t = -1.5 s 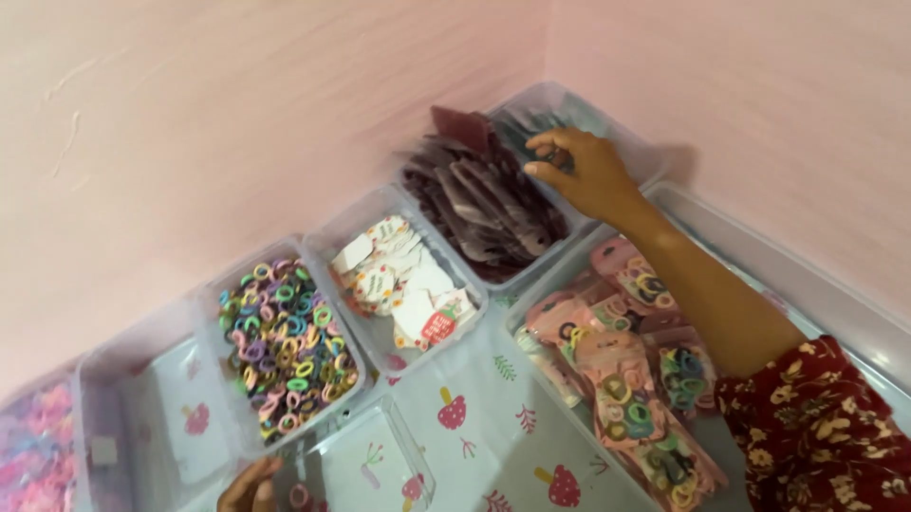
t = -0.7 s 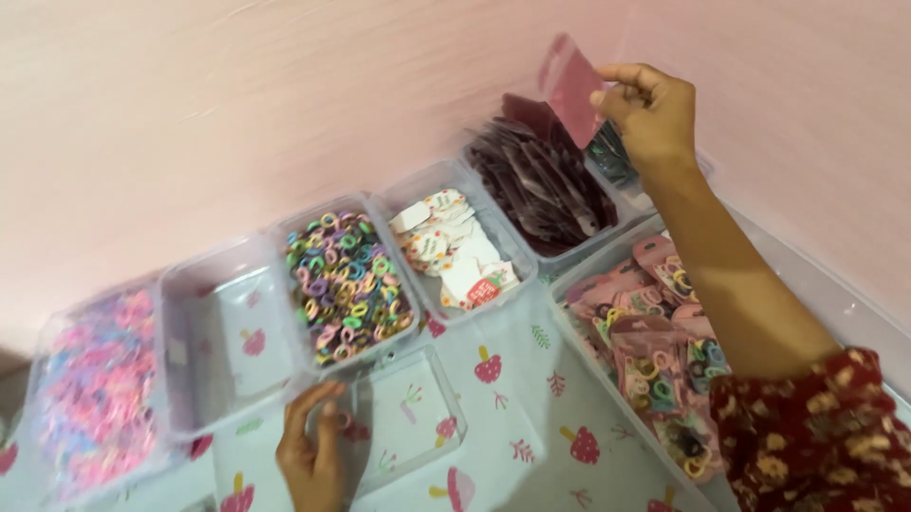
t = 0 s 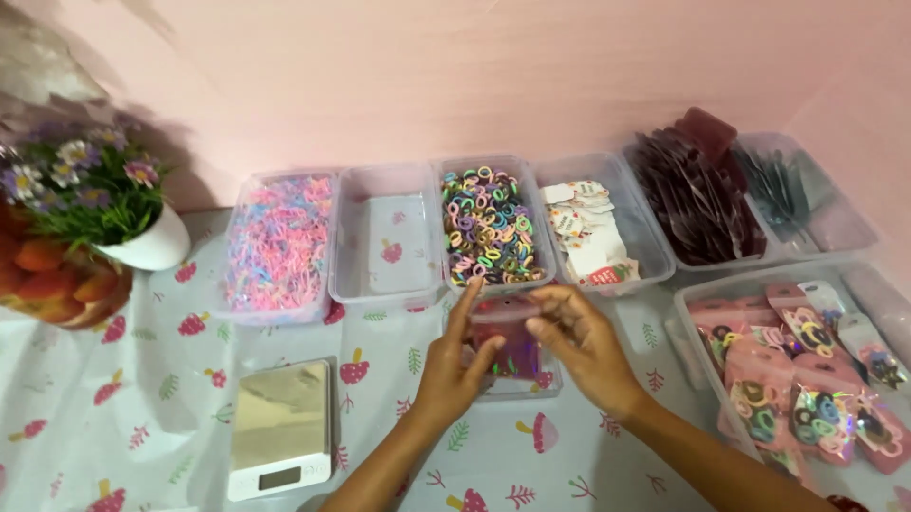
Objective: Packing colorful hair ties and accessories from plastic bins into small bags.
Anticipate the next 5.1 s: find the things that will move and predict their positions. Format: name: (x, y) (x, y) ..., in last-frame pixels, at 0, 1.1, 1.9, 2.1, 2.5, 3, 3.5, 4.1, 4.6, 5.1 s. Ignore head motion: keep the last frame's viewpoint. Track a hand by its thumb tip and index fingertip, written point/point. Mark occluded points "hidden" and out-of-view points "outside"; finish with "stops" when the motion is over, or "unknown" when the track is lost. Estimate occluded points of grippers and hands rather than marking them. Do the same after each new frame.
pink holographic zip pouch: (505, 338) (500, 355) (461, 334) (441, 330) (438, 333) (439, 329) (441, 329) (441, 328) (448, 325) (458, 325)
left hand: (502, 340)/(476, 281) (480, 320)/(524, 328) (449, 303)/(477, 287) (418, 300)/(446, 269) (409, 303)/(441, 276) (411, 300)/(445, 274) (411, 298)/(450, 272) (415, 298)/(453, 276) (431, 303)/(460, 273) (444, 310)/(468, 276)
right hand: (532, 324)/(528, 308) (513, 349)/(511, 348) (517, 341)/(517, 303) (551, 294)/(545, 266) (499, 266)/(481, 243) (501, 229)/(491, 220) (512, 330)/(505, 327) (522, 326)/(514, 319) (513, 323)/(510, 320) (518, 339)/(514, 337)

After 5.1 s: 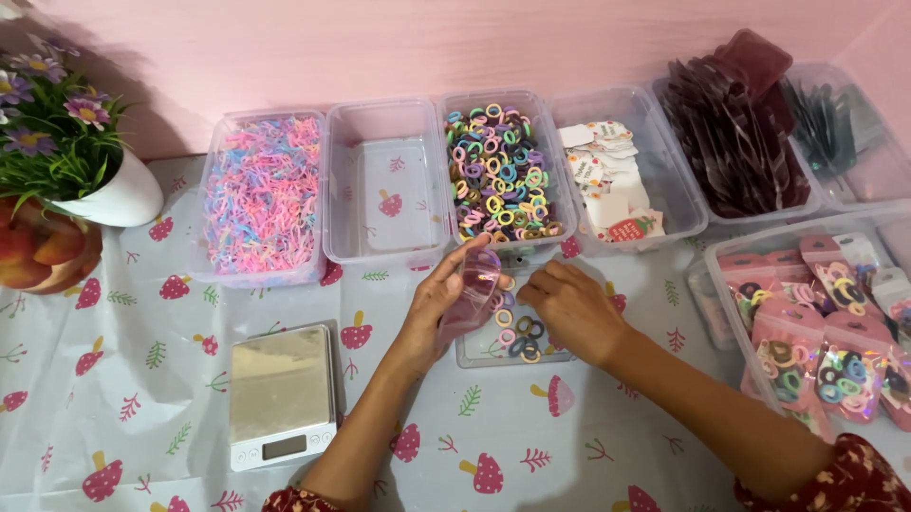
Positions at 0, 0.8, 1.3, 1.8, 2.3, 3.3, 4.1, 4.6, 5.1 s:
pink holographic zip pouch: (471, 290) (459, 288) (464, 289) (483, 290) (453, 288) (466, 292) (478, 292) (443, 286) (447, 290)
pale yellow hair tie: (508, 283) (508, 283) (519, 298) (515, 272) (463, 315) (456, 317) hidden hidden hidden
pink hair tie: (496, 300) (496, 300) (496, 300) (496, 301) (497, 301) (505, 275) (502, 260) hidden hidden
left hand: (457, 275)/(481, 235) (432, 263)/(475, 242) (439, 265)/(480, 248) (489, 288)/(511, 264) (423, 255)/(472, 250) (454, 263)/(496, 259) (466, 275)/(499, 261) (401, 255)/(455, 244) (409, 254)/(460, 246)
right hand: (532, 300)/(527, 298) (536, 293)/(519, 286) (528, 306)/(528, 305) (529, 286)/(521, 276) (511, 320)/(493, 307) (527, 284)/(509, 272) (516, 267)/(510, 260) (512, 273)/(500, 266) (500, 329)/(506, 330)

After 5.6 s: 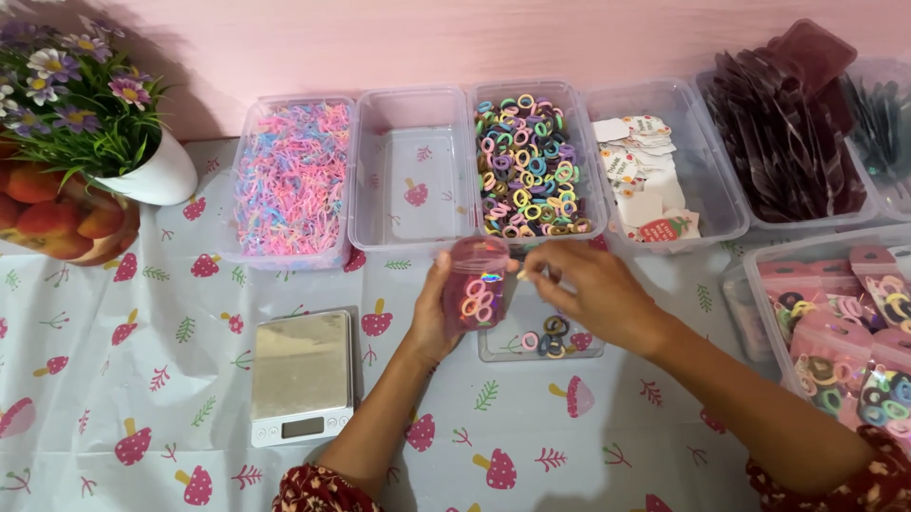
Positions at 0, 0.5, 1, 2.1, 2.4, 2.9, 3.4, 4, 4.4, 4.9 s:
pink holographic zip pouch: (475, 284) (490, 290) (497, 296) (482, 285) (496, 294) (490, 290) (495, 294) (483, 287) (468, 281) (472, 284)
peach hair tie: (522, 273) (517, 256) (511, 272) hidden hidden hidden hidden hidden hidden hidden
pink hair tie: (530, 341) (530, 341) (530, 341) (525, 292) (523, 270) (527, 264) (524, 266) (497, 266) (480, 257) (484, 263)
left hand: (443, 250)/(495, 243) (470, 262)/(515, 260) (486, 270)/(525, 267) (451, 254)/(501, 247) (481, 269)/(523, 263) (462, 259)/(507, 256) (475, 266)/(515, 263) (452, 249)/(504, 249) (429, 242)/(486, 237) (438, 243)/(483, 236)
right hand: (536, 280)/(524, 272) (539, 263)/(523, 261) (529, 270)/(513, 272) (535, 297)/(531, 301) (528, 272)/(520, 265) (534, 266)/(525, 261) (534, 264)/(528, 264) (545, 259)/(522, 256) (558, 323)/(548, 315) (535, 277)/(523, 270)

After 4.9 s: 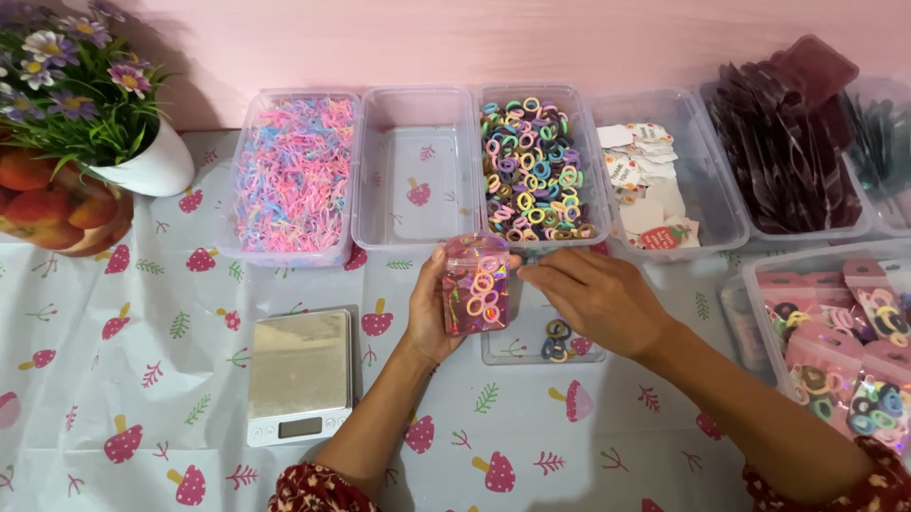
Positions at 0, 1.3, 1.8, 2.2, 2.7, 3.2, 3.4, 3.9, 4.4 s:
pink holographic zip pouch: (475, 284) (478, 282) (478, 281) (478, 283) (480, 285) (478, 282) (484, 285) (502, 298) (499, 294)
olive brown hair tie: (558, 330) hidden hidden hidden hidden (556, 327) (551, 323) (526, 278) (521, 263)
left hand: (442, 243)/(487, 237) (444, 239)/(496, 242) (443, 240)/(499, 242) (442, 238)/(498, 241) (445, 237)/(500, 242) (446, 242)/(498, 240) (453, 247)/(508, 245) (496, 277)/(531, 265) (478, 265)/(527, 261)
right hand: (539, 279)/(528, 272) (515, 312)/(490, 317) (532, 296)/(501, 293) (536, 292)/(502, 290) (539, 286)/(501, 279) (574, 328)/(558, 323) (560, 325)/(559, 326) (540, 282)/(532, 280) (560, 269)/(549, 266)

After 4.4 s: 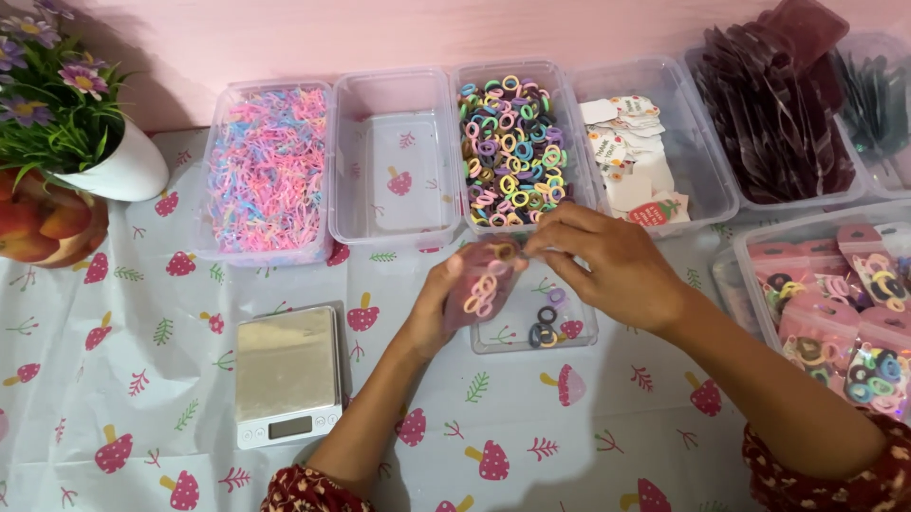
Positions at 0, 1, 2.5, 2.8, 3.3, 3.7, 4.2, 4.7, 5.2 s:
purple hair tie: (555, 296) (500, 266) hidden hidden hidden hidden hidden hidden hidden
black hair tie: (547, 314) (547, 314) (496, 255) hidden hidden hidden hidden hidden hidden
dark blue hair tie: (539, 334) (539, 334) (539, 334) (536, 332) (512, 261) (495, 261) hidden hidden hidden
left hand: (457, 255)/(510, 248) (473, 268)/(514, 253) (460, 252)/(507, 242) (440, 237)/(490, 231) (458, 251)/(501, 239) (476, 263)/(513, 248) (476, 265)/(515, 246) (463, 259)/(510, 247) (464, 253)/(508, 247)
right hand: (543, 254)/(531, 252) (520, 265)/(506, 264) (543, 253)/(510, 232) (544, 332)/(526, 328) (533, 266)/(513, 259) (527, 261)/(508, 260) (518, 275)/(491, 267) (543, 245)/(525, 231) (617, 143)/(607, 132)

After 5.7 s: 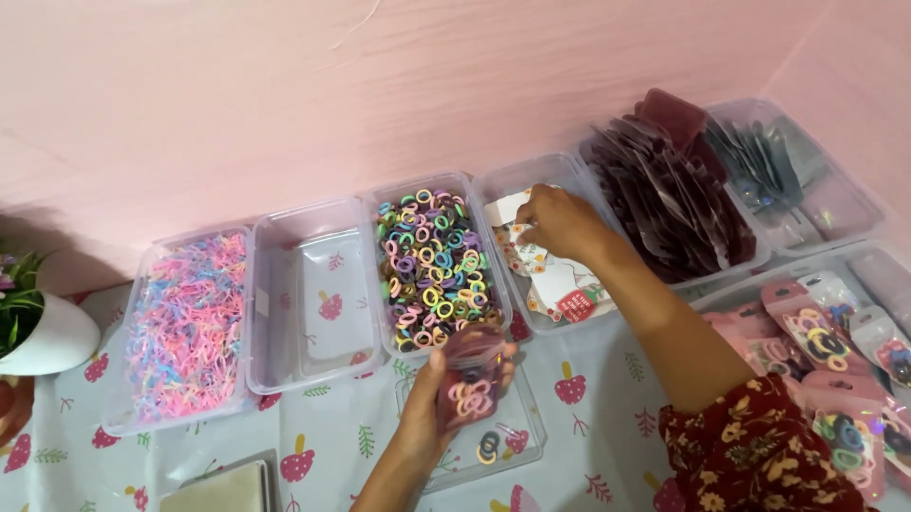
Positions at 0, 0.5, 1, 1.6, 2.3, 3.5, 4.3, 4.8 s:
pink holographic zip pouch: (471, 375) (450, 418) (450, 432) (451, 432) (440, 439) (442, 437) (534, 324) (874, 323)
small printed paper label: (524, 229) (458, 349) (447, 401) (439, 412) hidden hidden hidden hidden
left hand: (439, 351)/(494, 333) (407, 393)/(482, 376) (409, 398)/(476, 385) (407, 403)/(475, 386) (407, 402)/(469, 402) (439, 409)/(438, 399) (380, 393)/(369, 358) (377, 394)/(366, 363)
right hand: (520, 240)/(520, 225) (468, 342)/(463, 329) (463, 389)/(457, 379) (455, 402)/(447, 396) (439, 452)/(430, 440) (446, 413)/(432, 381) (558, 300)/(562, 296) outside

